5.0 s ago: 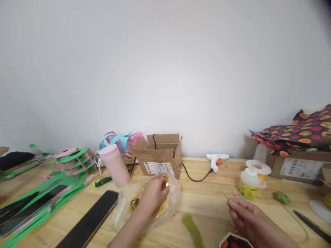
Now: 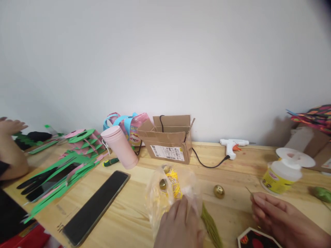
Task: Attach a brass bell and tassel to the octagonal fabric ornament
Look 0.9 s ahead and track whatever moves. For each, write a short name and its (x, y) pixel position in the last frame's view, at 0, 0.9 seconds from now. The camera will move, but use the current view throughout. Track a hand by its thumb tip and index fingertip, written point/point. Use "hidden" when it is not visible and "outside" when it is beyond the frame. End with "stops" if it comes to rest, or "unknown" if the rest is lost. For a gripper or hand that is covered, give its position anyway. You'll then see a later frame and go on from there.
clear plastic bag of yellow cords and bells: (172, 196) (180, 194)
left hand: (197, 228)/(196, 209) (175, 212)/(167, 173)
right hand: (251, 199)/(257, 207) (246, 190)/(241, 178)

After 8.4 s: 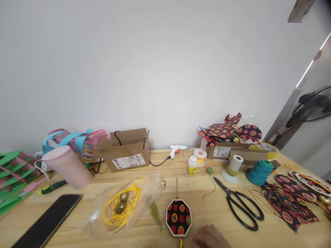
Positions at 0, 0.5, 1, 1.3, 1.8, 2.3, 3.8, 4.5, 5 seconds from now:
brass bell: (163, 184) (163, 184) (163, 184) (162, 185) (151, 180) (154, 192) (158, 188) (159, 190) (162, 192)
octagonal fabric ornament with cord: (178, 218) (178, 215) (178, 211) (178, 207) (178, 207) (179, 205) (178, 208) (175, 211) (174, 211)

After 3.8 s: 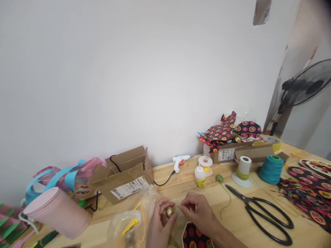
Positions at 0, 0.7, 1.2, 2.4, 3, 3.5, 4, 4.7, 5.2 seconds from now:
brass bell: (169, 212) (170, 215) (174, 216) (181, 217) (181, 218) (182, 221) (178, 218) (176, 216) (180, 216)
left hand: (174, 211)/(169, 202) (177, 214)/(177, 209) (176, 218)/(176, 204) (176, 221)/(183, 219) (177, 221)/(182, 224) (178, 221)/(182, 220) (173, 215)/(177, 216) (174, 213)/(175, 213) (178, 215)/(181, 213)
right hand: (182, 205)/(181, 211) (183, 215)/(181, 218) (180, 216)/(177, 217) (183, 227)/(177, 220) (185, 231)/(178, 221) (187, 230)/(181, 220) (187, 221)/(184, 221) (186, 216)/(182, 219) (183, 227)/(177, 217)

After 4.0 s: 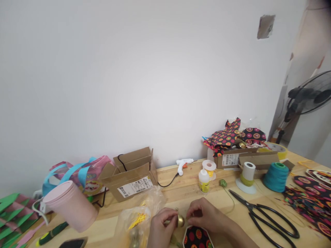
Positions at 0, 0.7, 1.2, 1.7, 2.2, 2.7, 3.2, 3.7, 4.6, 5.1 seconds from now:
brass bell: (180, 221) (179, 218) (183, 218) (183, 223) (183, 221) (182, 229) (188, 219) (190, 217) (193, 215) (193, 217)
octagonal fabric ornament with cord: (197, 239) (197, 238) (197, 240) (197, 242) (197, 241) (196, 244) (199, 242) (196, 223) (203, 241) (202, 245)
left hand: (177, 215)/(181, 216) (178, 214)/(179, 214) (182, 215)/(185, 214) (179, 224)/(182, 215) (182, 221)/(181, 211) (179, 212)/(180, 206) (181, 198)/(182, 194) (186, 201)/(190, 205) (187, 207)/(186, 206) (186, 206)/(185, 206)
right hand: (191, 222)/(187, 222) (190, 217)/(185, 219) (187, 227)/(180, 217) (186, 236)/(181, 219) (188, 233)/(183, 216) (194, 234)/(187, 214) (186, 209)/(184, 213) (185, 209)/(182, 213) (185, 208)/(184, 214) (186, 207)/(185, 212)

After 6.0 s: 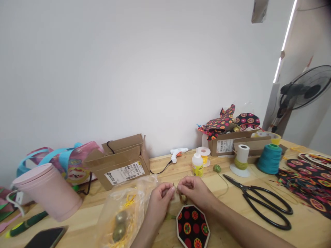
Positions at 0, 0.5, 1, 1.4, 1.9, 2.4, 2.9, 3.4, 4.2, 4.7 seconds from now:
brass bell: (183, 198) (183, 196) (184, 190) (176, 201) (175, 206) (177, 198) (180, 195) (178, 200) stops
left hand: (176, 187)/(175, 191) (178, 188)/(176, 193) (173, 185)/(171, 189) (172, 184)/(171, 188) (173, 187)/(172, 189) (172, 184)/(171, 189) (175, 186)/(174, 190) (177, 188)/(177, 189) (177, 188)/(176, 189) (180, 192)/(181, 190)
right hand: (177, 187)/(177, 190) (178, 183)/(181, 188) (184, 173)/(186, 181) (179, 183)/(178, 183) (182, 203)/(178, 203) (183, 187)/(181, 191) (179, 188)/(181, 185) (176, 191)/(177, 190) (176, 191)/(178, 191) (178, 189)/(178, 189)

